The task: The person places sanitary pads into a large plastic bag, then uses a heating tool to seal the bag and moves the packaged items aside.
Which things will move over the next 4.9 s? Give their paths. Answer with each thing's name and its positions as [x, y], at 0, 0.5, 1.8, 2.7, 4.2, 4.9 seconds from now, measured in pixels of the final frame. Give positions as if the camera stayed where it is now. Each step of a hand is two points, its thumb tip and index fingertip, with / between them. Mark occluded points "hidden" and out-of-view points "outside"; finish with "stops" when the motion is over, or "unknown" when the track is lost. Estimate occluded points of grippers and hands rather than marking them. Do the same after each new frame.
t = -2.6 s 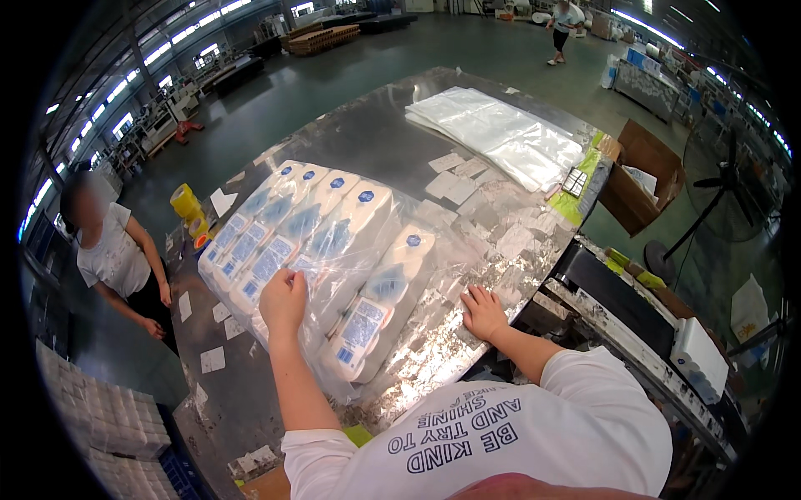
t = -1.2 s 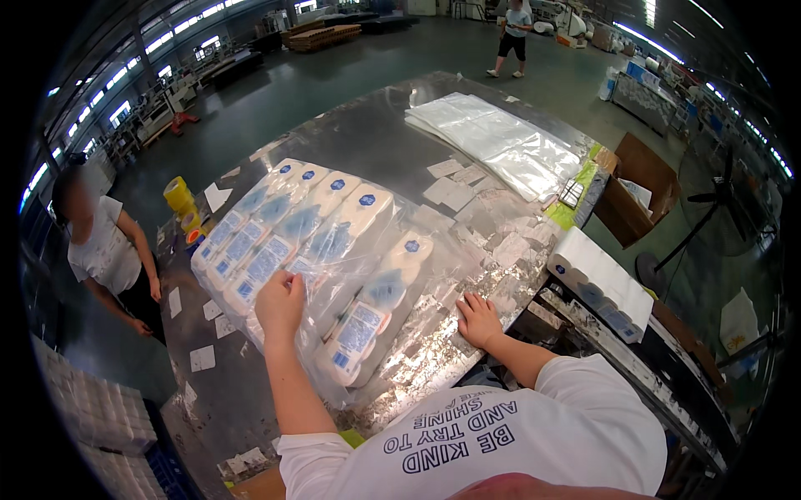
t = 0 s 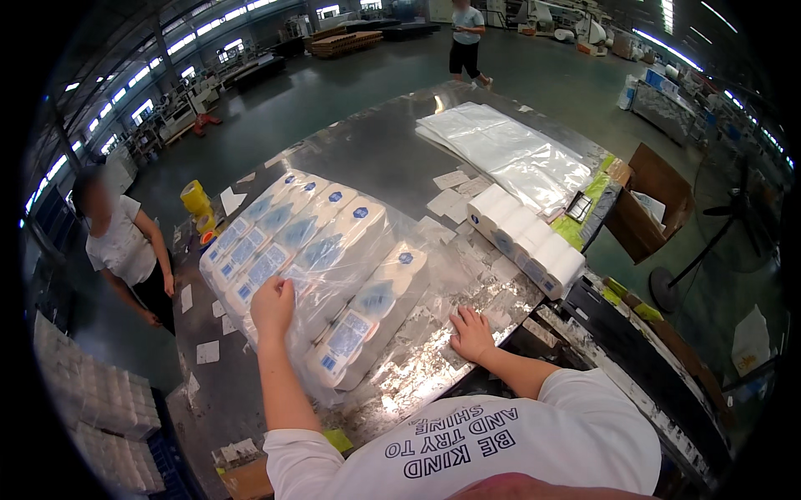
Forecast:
clear plastic bag filled with tissue packs: [319, 275] [316, 272] [319, 277] [288, 292] [298, 389] [218, 336]
white and blue tissue pack: [526, 241] [526, 234] [489, 311] [374, 319] [322, 448] [211, 379]
left hand: [289, 282]/[284, 287] [283, 287]/[279, 291] [292, 284]/[290, 287] [378, 376]/[377, 369] [360, 494]/[362, 490] [265, 414]/[255, 414]
right hand: [454, 337]/[453, 317] [547, 241]/[556, 232] [550, 317]/[521, 316] [431, 316]/[404, 329] [436, 383]/[441, 383] [300, 364]/[305, 364]

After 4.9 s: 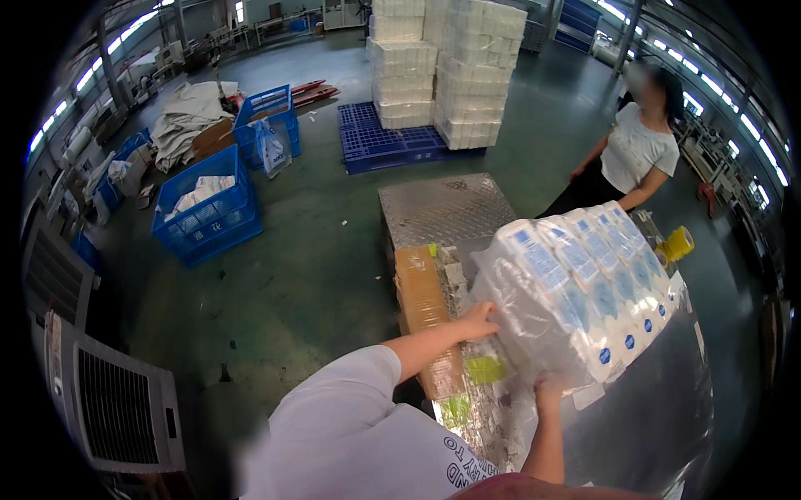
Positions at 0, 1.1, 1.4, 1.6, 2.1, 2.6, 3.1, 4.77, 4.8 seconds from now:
clear plastic bag filled with tissue packs: [578, 294] [581, 264] stops
large clear plastic bag: hidden hidden hidden hidden hidden hidden outside [520, 457] [520, 457]
white and blue tissue pack: [551, 297] [570, 260] stops
left hand: [494, 330]/[494, 314] [469, 469]/[479, 464] [470, 490]/[483, 477] [473, 494]/[486, 482] [473, 491]/[484, 481] outside/[511, 499] [506, 483]/[509, 485] [444, 375]/[427, 363] [443, 375]/[430, 362]
right hand: [535, 382]/[534, 386] [545, 472]/[543, 470] outside outside outside outside outside/[524, 497] [621, 493]/[617, 488] [621, 492]/[616, 487]

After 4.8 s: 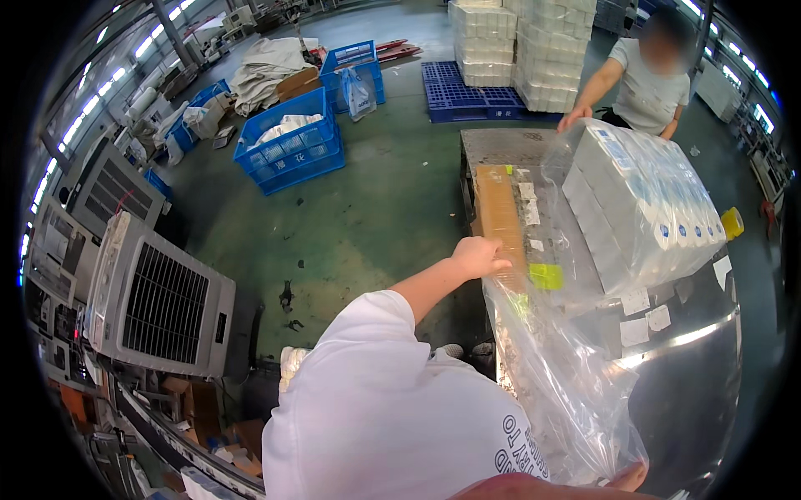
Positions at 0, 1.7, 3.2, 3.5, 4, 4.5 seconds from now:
large clear plastic bag: [563, 381] [650, 381] [625, 420] [628, 422] [634, 417] [652, 446]
white and blue tissue pack: hidden hidden outside outside outside [526, 472]
left hand: [508, 268]/[498, 255] [593, 288]/[597, 291] [575, 389]/[574, 383] [578, 389]/[582, 388] [581, 417]/[586, 416] [602, 438]/[606, 443]
right hand: [642, 464]/[639, 458] outside outside [468, 492]/[478, 495] outside [546, 479]/[552, 457]

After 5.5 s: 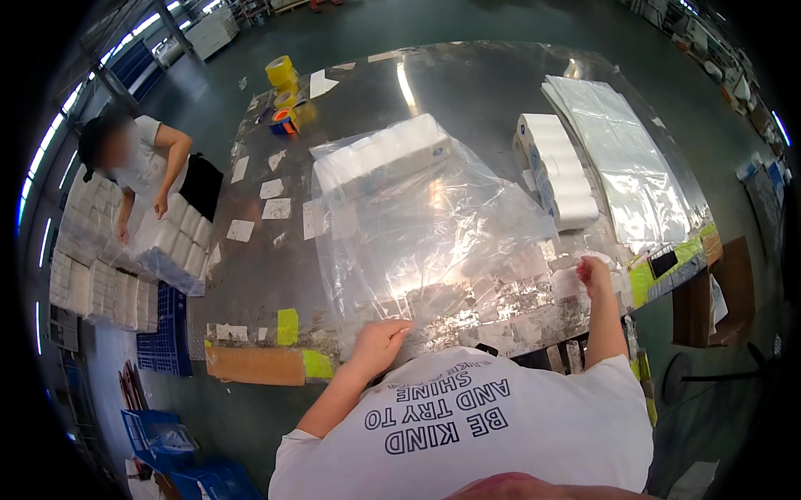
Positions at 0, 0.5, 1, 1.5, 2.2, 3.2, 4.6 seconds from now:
large clear plastic bag: [419, 231] [423, 234] [409, 233] [406, 246] [394, 242] [375, 218] [403, 217]
white and blue tissue pack: [556, 170] [552, 170] [545, 222] [530, 343] [457, 362] [383, 179] [370, 172]
left hand: [407, 331]/[412, 324] [388, 332]/[393, 326] [372, 318]/[378, 312] [408, 314]/[415, 310] [411, 277]/[422, 269] [420, 286]/[424, 284] [375, 259]/[378, 235]
right hand: [585, 258]/[582, 258] [577, 212]/[581, 217] [544, 279]/[548, 275] [551, 361]/[545, 347] [522, 357]/[500, 355] [386, 161]/[385, 154] [417, 231]/[413, 219]

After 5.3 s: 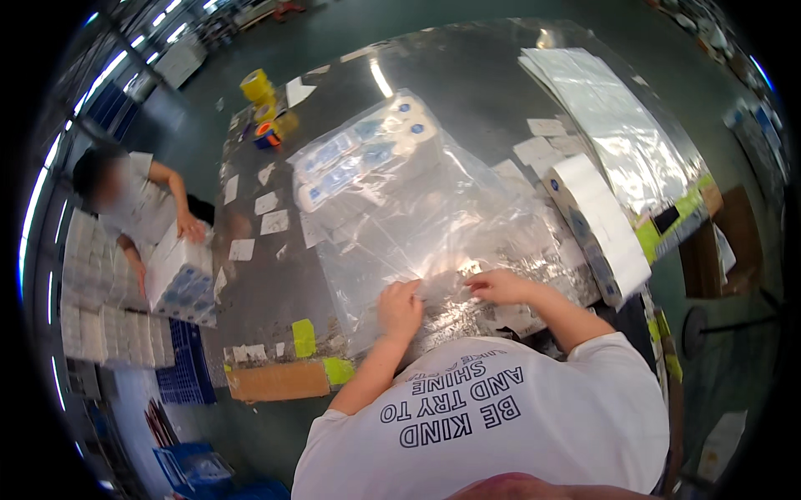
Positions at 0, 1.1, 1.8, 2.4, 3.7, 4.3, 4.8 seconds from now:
white and blue tissue pack: [597, 229] [552, 304] [499, 319] [393, 181] stops
white and blue tissue pack: hidden outside outside outside outside outside [594, 220]
left hand: [416, 299]/[418, 285] [415, 281]/[413, 275] [432, 265]/[436, 258] [437, 310]/[442, 298] [419, 315]/[412, 293] unknown
right hand: [475, 294]/[467, 285] [560, 324]/[555, 312] [536, 303]/[517, 304] [414, 246]/[408, 235] [450, 314]/[441, 295] [456, 313]/[448, 296] [618, 232]/[633, 227]

